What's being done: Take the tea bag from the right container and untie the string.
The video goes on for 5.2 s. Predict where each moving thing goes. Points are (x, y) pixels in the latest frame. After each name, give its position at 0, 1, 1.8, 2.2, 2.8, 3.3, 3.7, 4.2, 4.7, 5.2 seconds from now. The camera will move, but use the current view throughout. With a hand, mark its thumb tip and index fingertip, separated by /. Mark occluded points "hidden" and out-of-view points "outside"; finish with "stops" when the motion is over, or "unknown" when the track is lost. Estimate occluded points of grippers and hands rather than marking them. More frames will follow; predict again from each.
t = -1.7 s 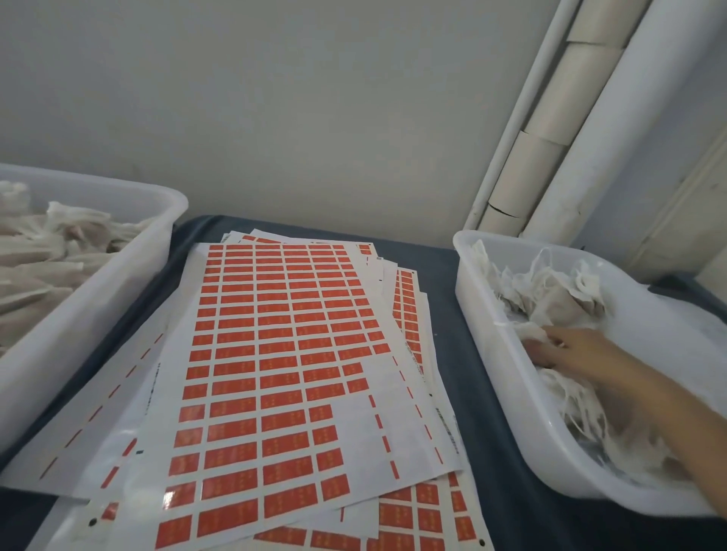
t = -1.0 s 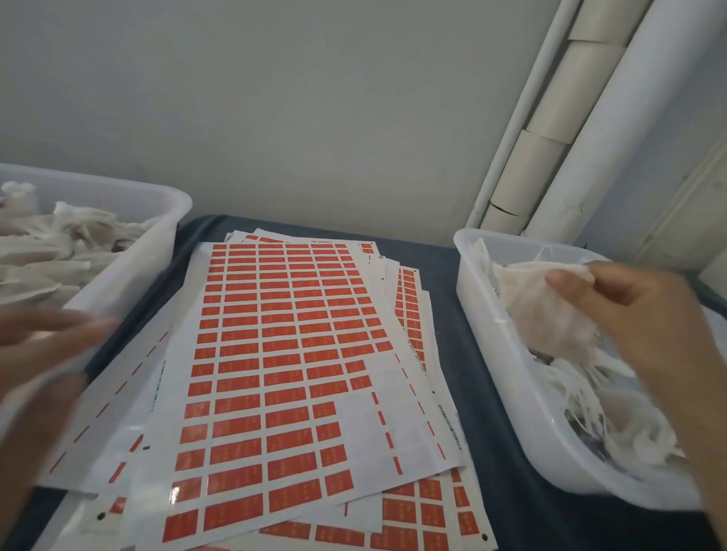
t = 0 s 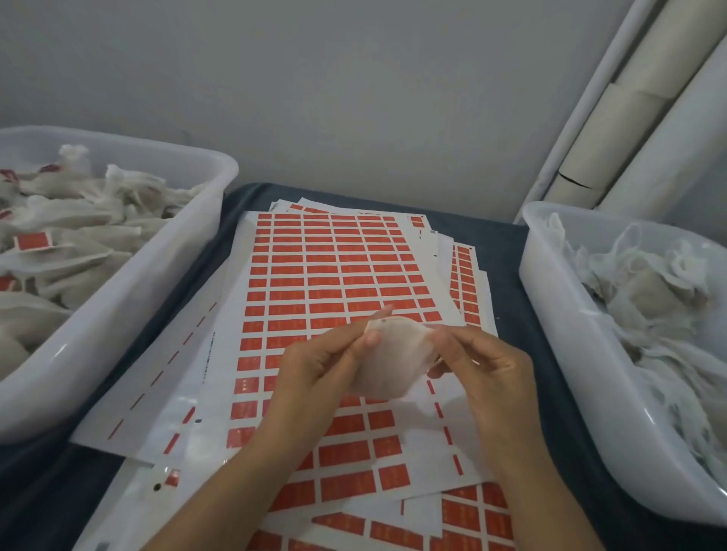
white tea bag with string: (392, 358) (385, 376) (374, 367) (409, 404) (398, 389) (417, 404) (417, 408) (416, 396) (390, 398) (412, 380)
left hand: (381, 342)/(402, 332) (426, 384)/(422, 330) (395, 340)/(399, 332) (366, 315)/(427, 355) (394, 383)/(384, 405) (417, 387)/(421, 386) (419, 391)/(428, 384) (401, 381)/(413, 379) (390, 356)/(388, 334) (415, 368)/(407, 358)
right hand: (435, 339)/(429, 334) (417, 353)/(415, 351) (470, 335)/(462, 334) (415, 381)/(406, 384) (396, 361)/(393, 362) (417, 351)/(410, 345) (409, 363)/(400, 355) (402, 379)/(395, 357) (399, 377)/(365, 376) (419, 352)/(394, 344)

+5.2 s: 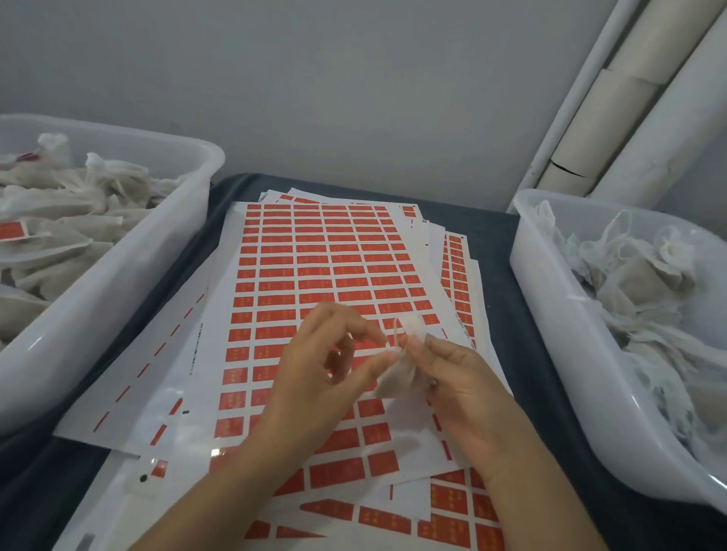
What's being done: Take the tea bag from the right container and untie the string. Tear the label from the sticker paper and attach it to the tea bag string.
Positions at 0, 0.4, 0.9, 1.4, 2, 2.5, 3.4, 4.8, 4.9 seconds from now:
white tea bag with string: (400, 366) (401, 369) (388, 399) (378, 381) (325, 368) (288, 359) hidden hidden hidden
red sticker label: hidden hidden hidden hidden (377, 368) (377, 368) (368, 352) (406, 270) (402, 275)
left hand: (402, 354)/(394, 343) (395, 353)/(397, 351) (344, 333)/(355, 341) (319, 294)/(342, 305) (373, 336)/(378, 309) (394, 373)/(394, 329) (390, 360)/(391, 347) (372, 346)/(404, 308) (373, 347)/(403, 308)
right hand: (407, 338)/(382, 331) (399, 348)/(377, 341) (379, 369)/(371, 329) (396, 343)/(382, 317) (439, 337)/(451, 323) (406, 360)/(413, 336) (405, 354)/(420, 324) (363, 366)/(393, 288) (363, 368)/(398, 289)

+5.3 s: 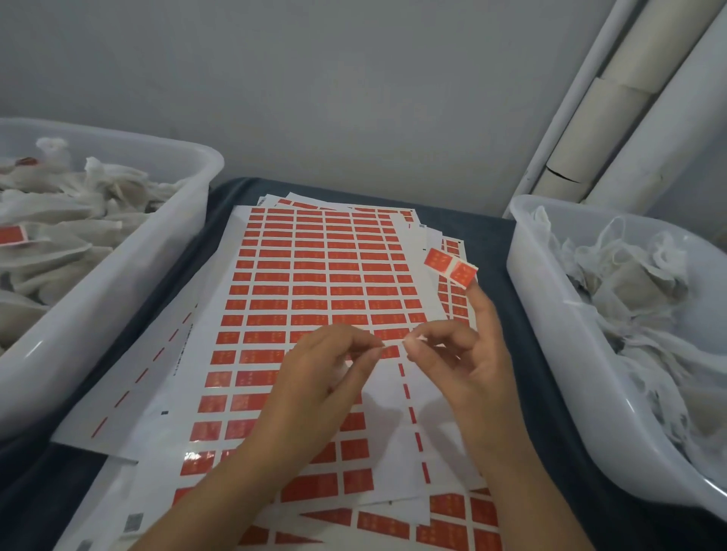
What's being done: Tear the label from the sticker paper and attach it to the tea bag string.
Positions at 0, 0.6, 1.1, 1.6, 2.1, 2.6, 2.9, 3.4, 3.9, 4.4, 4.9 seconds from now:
red sticker label: (451, 268) (394, 366) (392, 366) (383, 358) (382, 352) (391, 348) (393, 370) (394, 357) (378, 339) (384, 341) (375, 341)
left hand: (385, 353)/(393, 350) (382, 356)/(388, 365) (386, 356)/(392, 367) (381, 351)/(383, 361) (376, 343)/(378, 352) (393, 353)/(383, 344) (385, 386)/(410, 346) (397, 372)/(401, 354) (372, 342)/(389, 341) (378, 349)/(392, 339) (365, 341)/(368, 370)
right hand: (407, 347)/(442, 287) (396, 355)/(382, 347) (390, 358)/(384, 355) (394, 339)/(388, 319) (392, 358)/(387, 351) (406, 345)/(400, 343) (405, 355)/(399, 357) (398, 350)/(397, 345) (393, 352)/(386, 337) (398, 350)/(390, 338) (382, 349)/(391, 333)

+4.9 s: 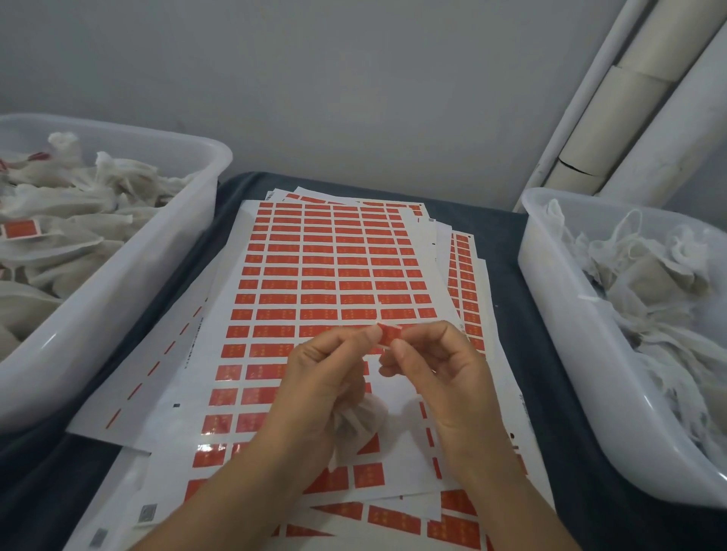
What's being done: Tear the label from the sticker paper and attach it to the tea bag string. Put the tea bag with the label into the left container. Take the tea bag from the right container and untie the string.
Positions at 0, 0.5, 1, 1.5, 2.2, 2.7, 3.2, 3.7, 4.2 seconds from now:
white tea bag with string: (357, 425) hidden hidden hidden (13, 316) stops
white tea bag with string: hidden hidden hidden hidden hidden hidden (375, 350) (377, 367) (389, 365)
red sticker label: (389, 335) hidden hidden hidden (8, 282) stops

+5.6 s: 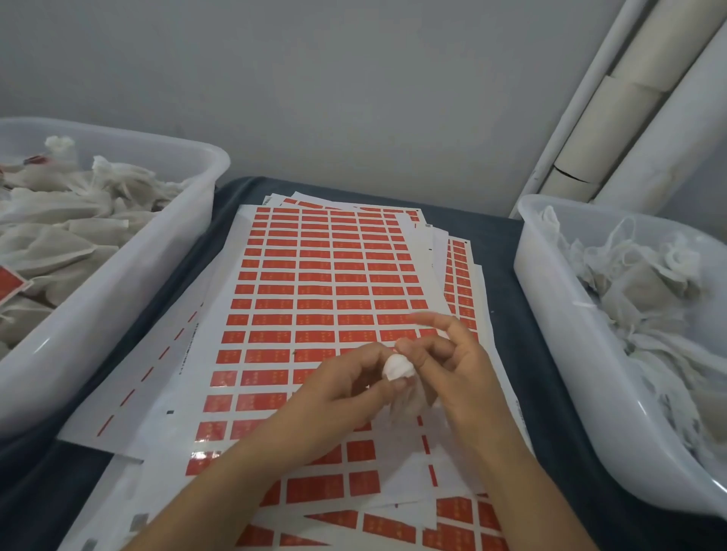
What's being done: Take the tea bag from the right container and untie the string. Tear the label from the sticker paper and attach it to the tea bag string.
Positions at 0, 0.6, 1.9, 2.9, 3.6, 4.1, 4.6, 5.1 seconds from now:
white tea bag with string: (404, 386) (396, 373) (398, 366) (340, 376) (284, 383) (279, 380) hidden hidden
left hand: (409, 379)/(421, 374) (399, 362)/(399, 347) (391, 357)/(397, 354) (326, 298)/(340, 320) (392, 356)/(391, 319) (384, 353)/(383, 333) (380, 375)/(389, 349) (385, 370)/(388, 349)
right hand: (402, 343)/(400, 318) (397, 361)/(390, 341) (399, 350)/(380, 347) (438, 320)/(435, 319) (415, 368)/(419, 339) (407, 354)/(417, 338) (401, 360)/(412, 332) (401, 357)/(410, 331)

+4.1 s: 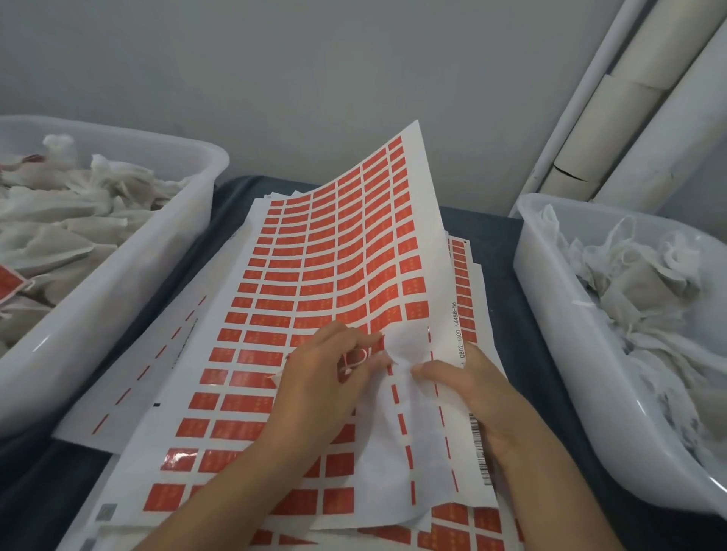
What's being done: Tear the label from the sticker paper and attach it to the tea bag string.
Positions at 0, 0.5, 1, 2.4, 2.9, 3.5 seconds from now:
sheet of red stickers: (324, 318) (329, 321) (329, 320) (300, 323) stops
red sticker label: (373, 343) (379, 347) (381, 347) (423, 330) (423, 271) (453, 262)
left hand: (383, 351)/(382, 332) (379, 374)/(388, 348) (384, 369)/(388, 347) (416, 366)/(410, 319) (386, 348)/(409, 315) (387, 347)/(389, 345)
right hand: (407, 353)/(416, 337) (400, 358)/(411, 331) (400, 356)/(409, 329) (426, 324)/(416, 321) (375, 365)/(410, 287) (411, 341)/(442, 278)

